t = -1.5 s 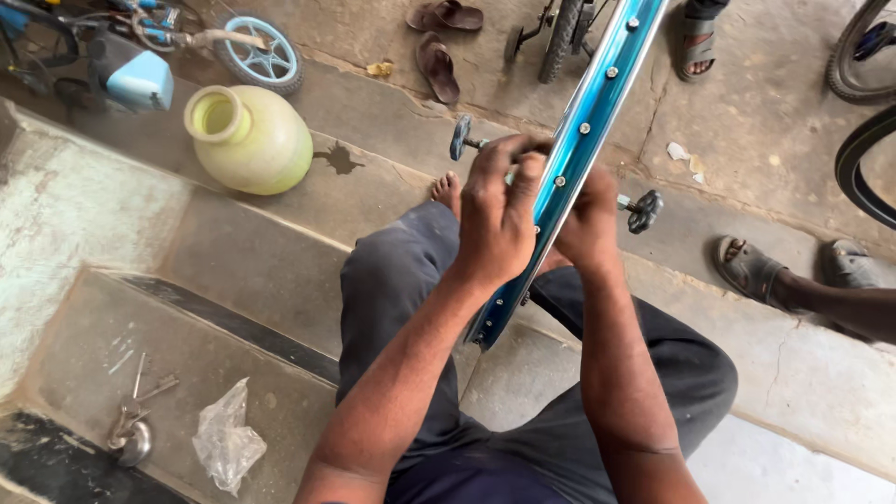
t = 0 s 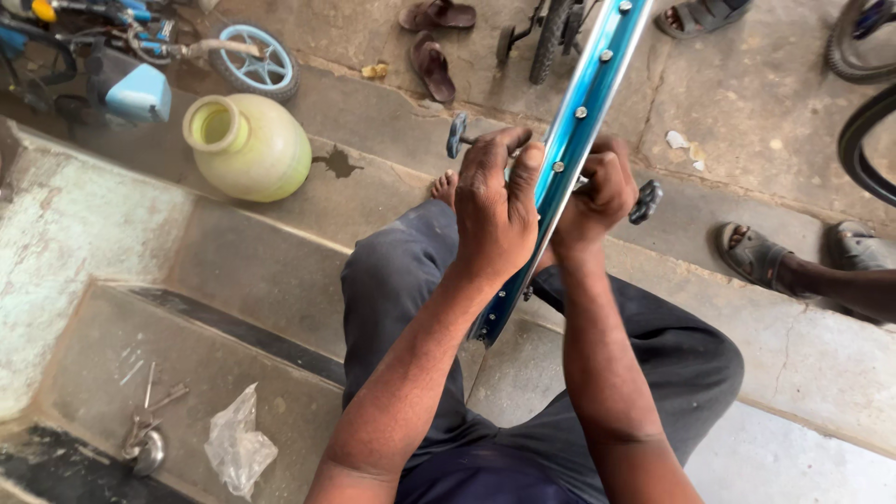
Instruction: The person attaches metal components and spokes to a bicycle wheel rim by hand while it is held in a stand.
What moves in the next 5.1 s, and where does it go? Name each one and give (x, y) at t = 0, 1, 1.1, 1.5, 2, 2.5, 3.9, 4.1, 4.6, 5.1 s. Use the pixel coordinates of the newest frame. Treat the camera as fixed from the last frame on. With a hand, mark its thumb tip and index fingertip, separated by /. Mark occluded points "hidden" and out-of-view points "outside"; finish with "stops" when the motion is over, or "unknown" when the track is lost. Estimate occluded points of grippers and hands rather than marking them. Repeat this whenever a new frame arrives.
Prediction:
blue-rimmed bicycle wheel: (560, 161) (559, 168) (559, 167) (560, 171) (555, 191) (550, 207) stops
small round metal spoke wrench: hidden hidden hidden hidden (601, 293) hidden (538, 309) (535, 311) (535, 319) (531, 312)
left hand: (536, 152)/(527, 134) (551, 186)/(551, 152) (557, 177)/(554, 143) (580, 138)/(577, 115) unknown
right hand: (553, 154)/(577, 175) (560, 206)/(546, 179) (557, 204)/(556, 168) (570, 194)/(573, 173) (616, 275)/(606, 271) (552, 293)/(553, 284) (542, 288)/(539, 302) (539, 288)/(535, 303) stops

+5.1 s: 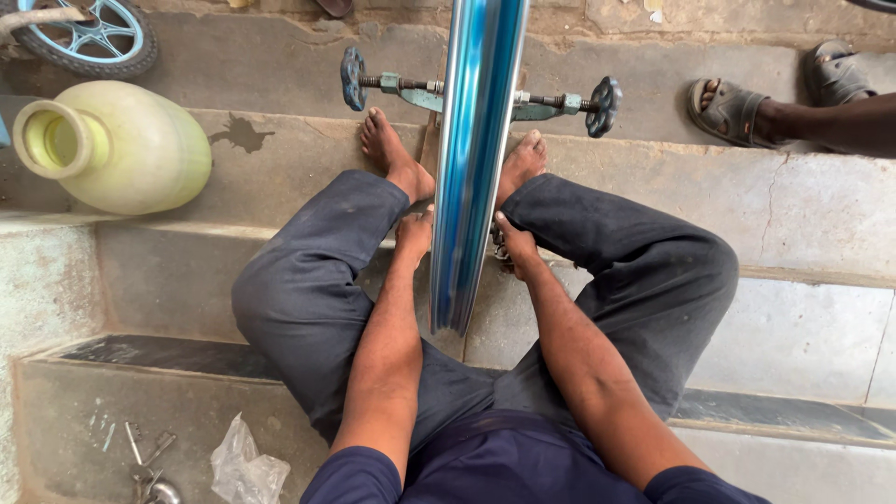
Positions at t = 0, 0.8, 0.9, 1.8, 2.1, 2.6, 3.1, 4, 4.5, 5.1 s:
blue-rimmed bicycle wheel: (473, 147) (473, 147) (473, 147) (473, 147) (473, 147) (468, 152) (464, 161) (468, 138) (480, 94) (458, 95)
small round metal spoke wrench: (498, 242) (502, 244) (502, 243) (505, 241) (509, 244) (507, 247) (511, 241) (507, 240) (493, 142) hidden
left hand: (432, 203)/(432, 224) (435, 198)/(433, 216) (432, 196)/(434, 206) (409, 255)/(405, 240) (442, 323)/(433, 297) (450, 314)/(436, 314) (442, 309)/(423, 321) (449, 292)/(436, 282) (439, 117)/(451, 104) (411, 82)/(436, 50)
right hand: (497, 219)/(497, 236) (500, 216)/(497, 237) (502, 216)/(500, 235) (506, 210)/(501, 229) (510, 214)/(511, 230) (512, 231)/(507, 234) (515, 230)/(512, 222) (518, 248)/(516, 237) (487, 151)/(497, 132) (487, 118)/(467, 63)

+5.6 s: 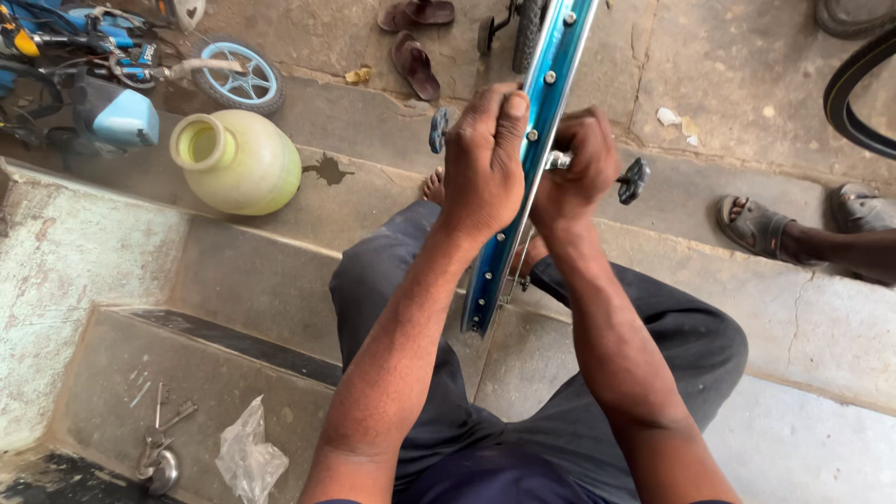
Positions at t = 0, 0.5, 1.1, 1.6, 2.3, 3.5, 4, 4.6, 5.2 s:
blue-rimmed bicycle wheel: (526, 154) (537, 156) (539, 148) (541, 142) (536, 151) (547, 141) (546, 139) (549, 134) (536, 142)
left hand: (517, 99)/(530, 95) (517, 81)/(534, 74) (518, 113)/(518, 96) (516, 205)/(509, 205) (509, 86)/(524, 83) (505, 112)/(516, 103) (500, 119)/(507, 108) (503, 126)/(513, 117) (487, 134)/(493, 120)
right hand: (534, 122)/(555, 139) (552, 145)/(534, 128) (535, 122)/(557, 148) (533, 132)/(531, 103) (558, 139)/(556, 119) (536, 153)/(556, 125) (539, 171)/(546, 159) (560, 173)/(534, 141) (512, 148)/(528, 145)

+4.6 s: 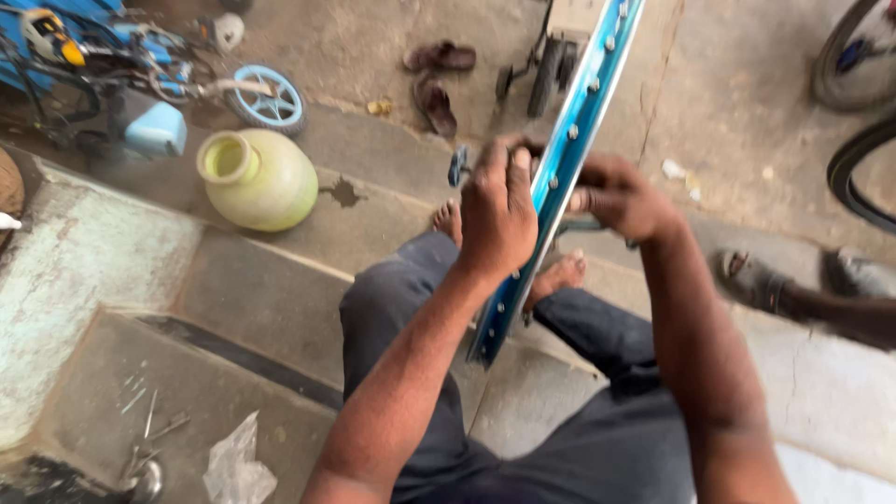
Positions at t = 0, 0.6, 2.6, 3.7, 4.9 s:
blue-rimmed bicycle wheel: (556, 176) (547, 179) hidden (534, 235) (535, 231)
small round metal spoke wrench: hidden hidden (610, 221) (595, 283) (593, 280)
left hand: (521, 159)/(530, 153) (508, 165)/(512, 154) unknown
right hand: (567, 208)/(545, 177) (525, 182)/(540, 180) (624, 226)/(618, 224) (606, 273)/(601, 277) (601, 270)/(599, 274)

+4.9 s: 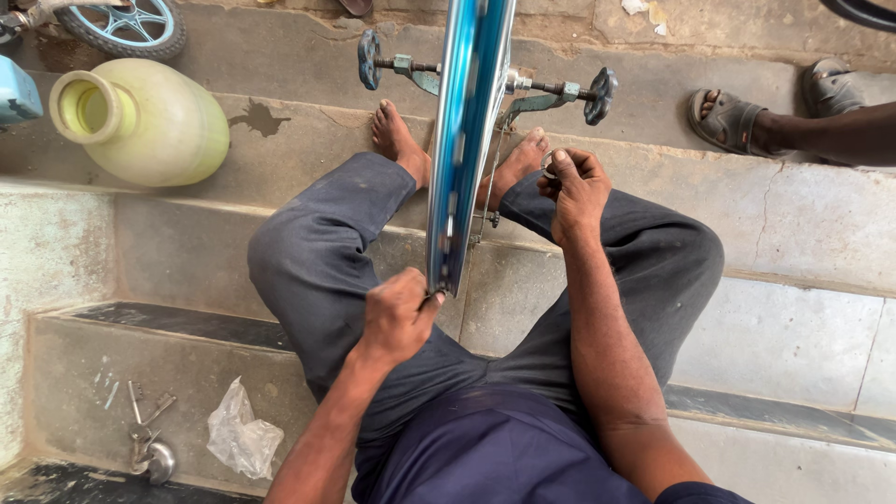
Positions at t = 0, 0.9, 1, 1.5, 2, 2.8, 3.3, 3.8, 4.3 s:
blue-rimmed bicycle wheel: (469, 126) (459, 134) (457, 128) (477, 117) (479, 115) (457, 107) (453, 102) (457, 106) (461, 115)
small round metal spoke wrench: (552, 165) (556, 155) (550, 159) (508, 182) (477, 151) hidden hidden hidden hidden
left hand: (443, 293)/(428, 300) (431, 244)/(447, 253) (448, 241)/(459, 251) (426, 243)/(434, 214) (406, 108)/(425, 79) (413, 35)/(425, 7) (405, 33)/(425, 11) (401, 41)/(417, 24) (404, 43)/(427, 28)
right hand: (559, 152)/(558, 156) (564, 150)/(560, 148) (559, 153)/(554, 150) (506, 193)/(506, 177) (471, 161)/(459, 134) (446, 90)/(486, 121) (461, 85)/(470, 62) (476, 123)/(464, 103) (488, 142)/(483, 131)

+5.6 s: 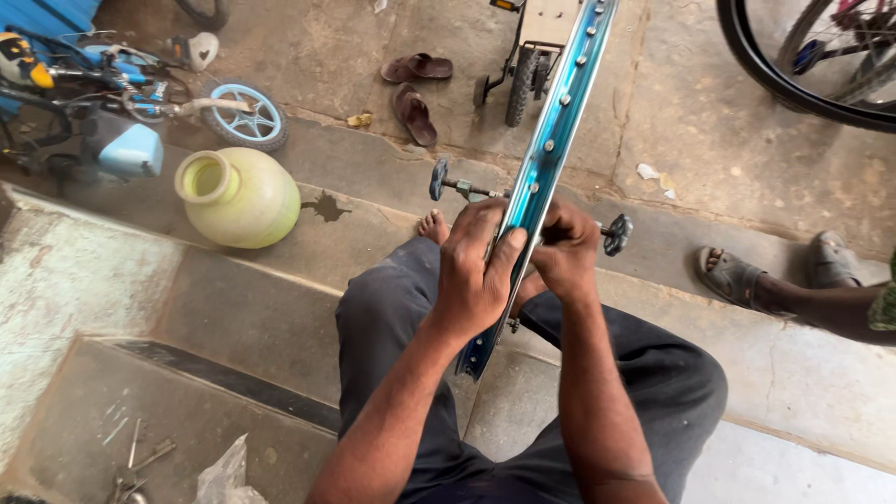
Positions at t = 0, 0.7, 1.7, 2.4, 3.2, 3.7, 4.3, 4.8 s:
blue-rimmed bicycle wheel: (535, 185) (522, 199) (529, 194) (518, 185) (525, 198) (527, 196) (530, 200) (537, 189)
left hand: (518, 226)/(515, 212) (482, 242)/(500, 222) (493, 232)/(505, 225) (504, 198)/(503, 185) (499, 163)/(511, 162) (500, 163)/(511, 161) (499, 177)/(509, 173) (554, 151)/(536, 132)
right hand: (516, 228)/(539, 229) (553, 161)/(538, 148) (535, 165)/(553, 169) (524, 230)/(521, 205) (523, 193)/(540, 202) (543, 225)/(531, 200) (535, 205)/(544, 193) (518, 234)/(516, 215)

